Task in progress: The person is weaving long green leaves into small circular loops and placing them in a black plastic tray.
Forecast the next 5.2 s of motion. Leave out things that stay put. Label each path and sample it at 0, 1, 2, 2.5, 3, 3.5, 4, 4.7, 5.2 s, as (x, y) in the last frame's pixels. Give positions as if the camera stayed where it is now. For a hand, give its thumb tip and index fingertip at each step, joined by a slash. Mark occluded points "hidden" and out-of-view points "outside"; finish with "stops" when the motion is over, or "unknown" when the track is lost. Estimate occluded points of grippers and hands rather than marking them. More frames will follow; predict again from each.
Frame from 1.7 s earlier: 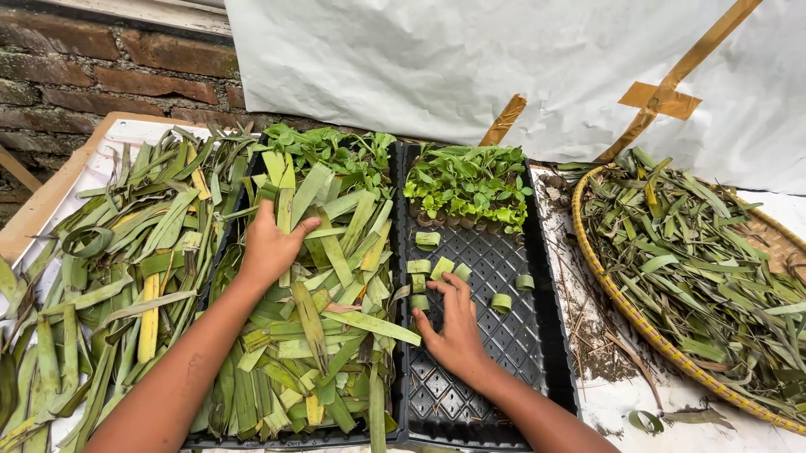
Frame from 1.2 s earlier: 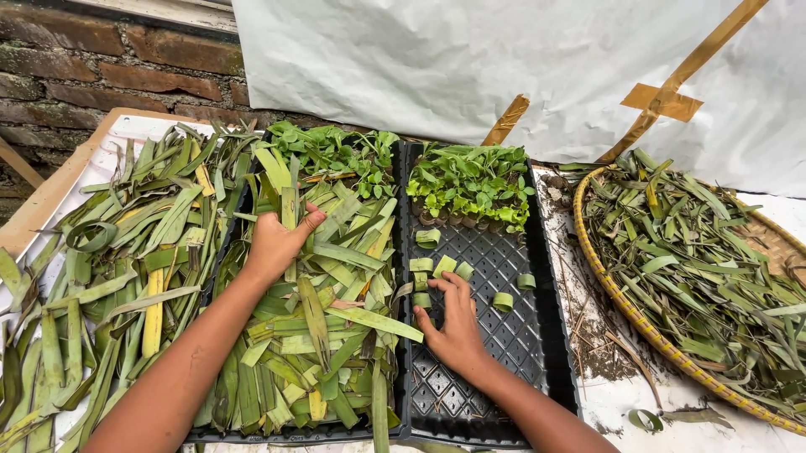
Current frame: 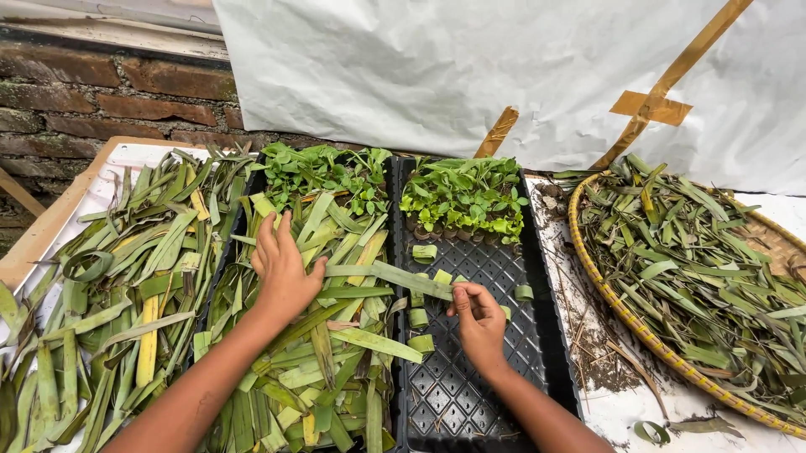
grey-green leaf strip: (413, 281) (389, 320) (419, 357) (425, 348) (424, 345) (408, 343) (407, 338) (423, 324) (398, 318)
left hand: (324, 262)/(290, 213) (393, 323)/(369, 261) (407, 367)/(425, 345) (401, 358)/(425, 337) (395, 343)/(417, 337) (394, 334)/(413, 329) (394, 333)/(413, 318) (408, 344)/(407, 292) (391, 332)/(390, 301)
right hand: (460, 288)/(452, 284) (414, 347)/(399, 342) (413, 347)/(399, 348) (420, 342)/(401, 349) (416, 345)/(404, 346) (412, 350)/(414, 326) (413, 345)/(414, 327) (423, 333)/(424, 338) (428, 383)/(432, 371)

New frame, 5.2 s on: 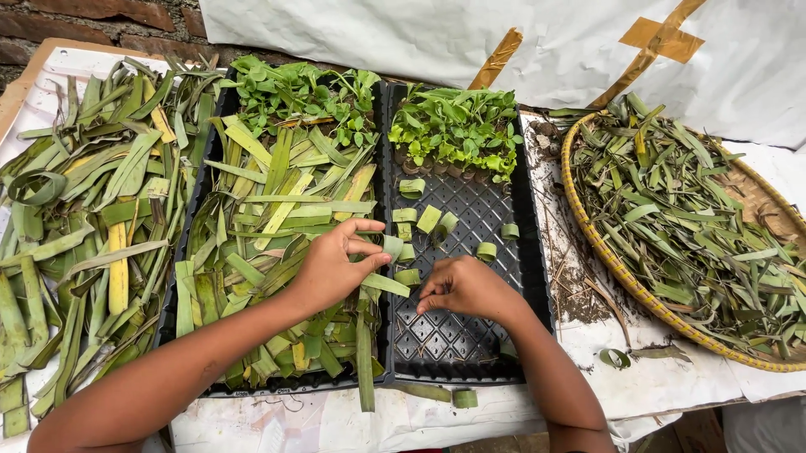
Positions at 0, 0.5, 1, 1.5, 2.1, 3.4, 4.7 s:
grey-green leaf strip: (392, 248) (385, 231) (387, 230) (376, 213) (378, 220) (374, 218) (361, 200)
pale green flat leaf strip: (384, 284) (384, 284) (384, 284) (356, 286) (360, 304) stops
left hand: (385, 261)/(384, 231) (383, 245)/(376, 219) (384, 243)/(373, 214) (372, 231)/(363, 200) (375, 238)/(369, 211) (371, 234)/(367, 210) (358, 215)/(350, 197)
right hand: (418, 312)/(423, 301) (418, 320)/(429, 317) (415, 260)/(412, 258) (380, 299)/(377, 294) (373, 261)/(367, 262) (377, 254)/(376, 246) (368, 246)/(367, 242)

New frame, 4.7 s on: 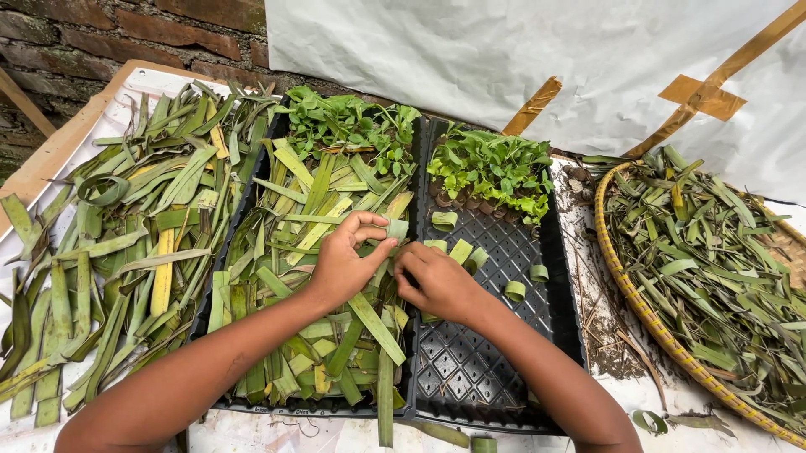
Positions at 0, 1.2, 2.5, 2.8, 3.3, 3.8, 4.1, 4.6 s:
grey-green leaf strip: (397, 230) (424, 285) (428, 302) (428, 291) (419, 276) (418, 267) stops
left hand: (392, 244)/(386, 227) (417, 280)/(427, 255) (432, 294)/(440, 273) (427, 295)/(433, 266) (421, 281)/(414, 255) (419, 278)/(415, 258) (418, 273)/(414, 256) (423, 282)/(423, 252)
right hand: (397, 276)/(396, 272) (466, 306)/(467, 307) (443, 297)/(434, 286) (463, 280)/(441, 277) (450, 278)/(443, 282) (434, 276)/(432, 271) (439, 275)/(435, 273) (432, 278)/(432, 281)

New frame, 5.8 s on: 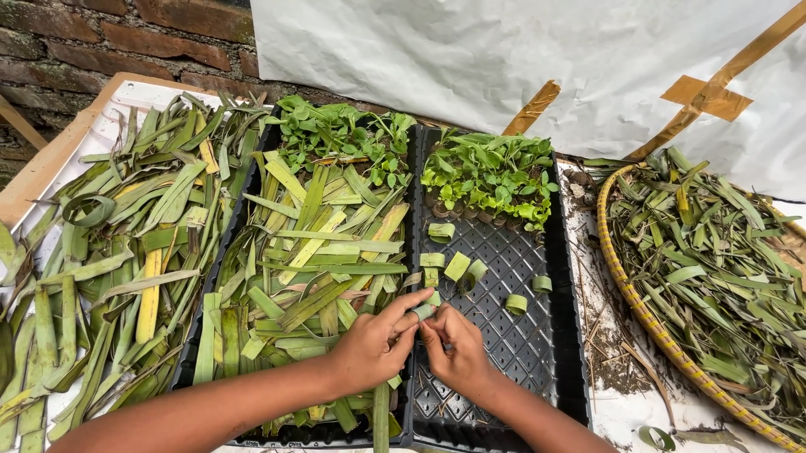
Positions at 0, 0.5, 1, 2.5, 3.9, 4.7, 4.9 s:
grey-green leaf strip: (427, 306) (421, 289) (418, 291) (416, 292) (416, 288) (415, 295) (417, 295)
left hand: (413, 334)/(429, 289) (417, 305)/(409, 258) (412, 300)/(400, 263) (413, 303)/(405, 272) (412, 306)/(400, 276) (413, 296)/(405, 267) (414, 297)/(406, 266)
right hand: (421, 325)/(432, 340) (431, 305)/(425, 303) (426, 305)/(424, 298) (424, 305)/(420, 309) (424, 306)/(420, 305) (435, 298)/(424, 295) (432, 296)/(428, 294)

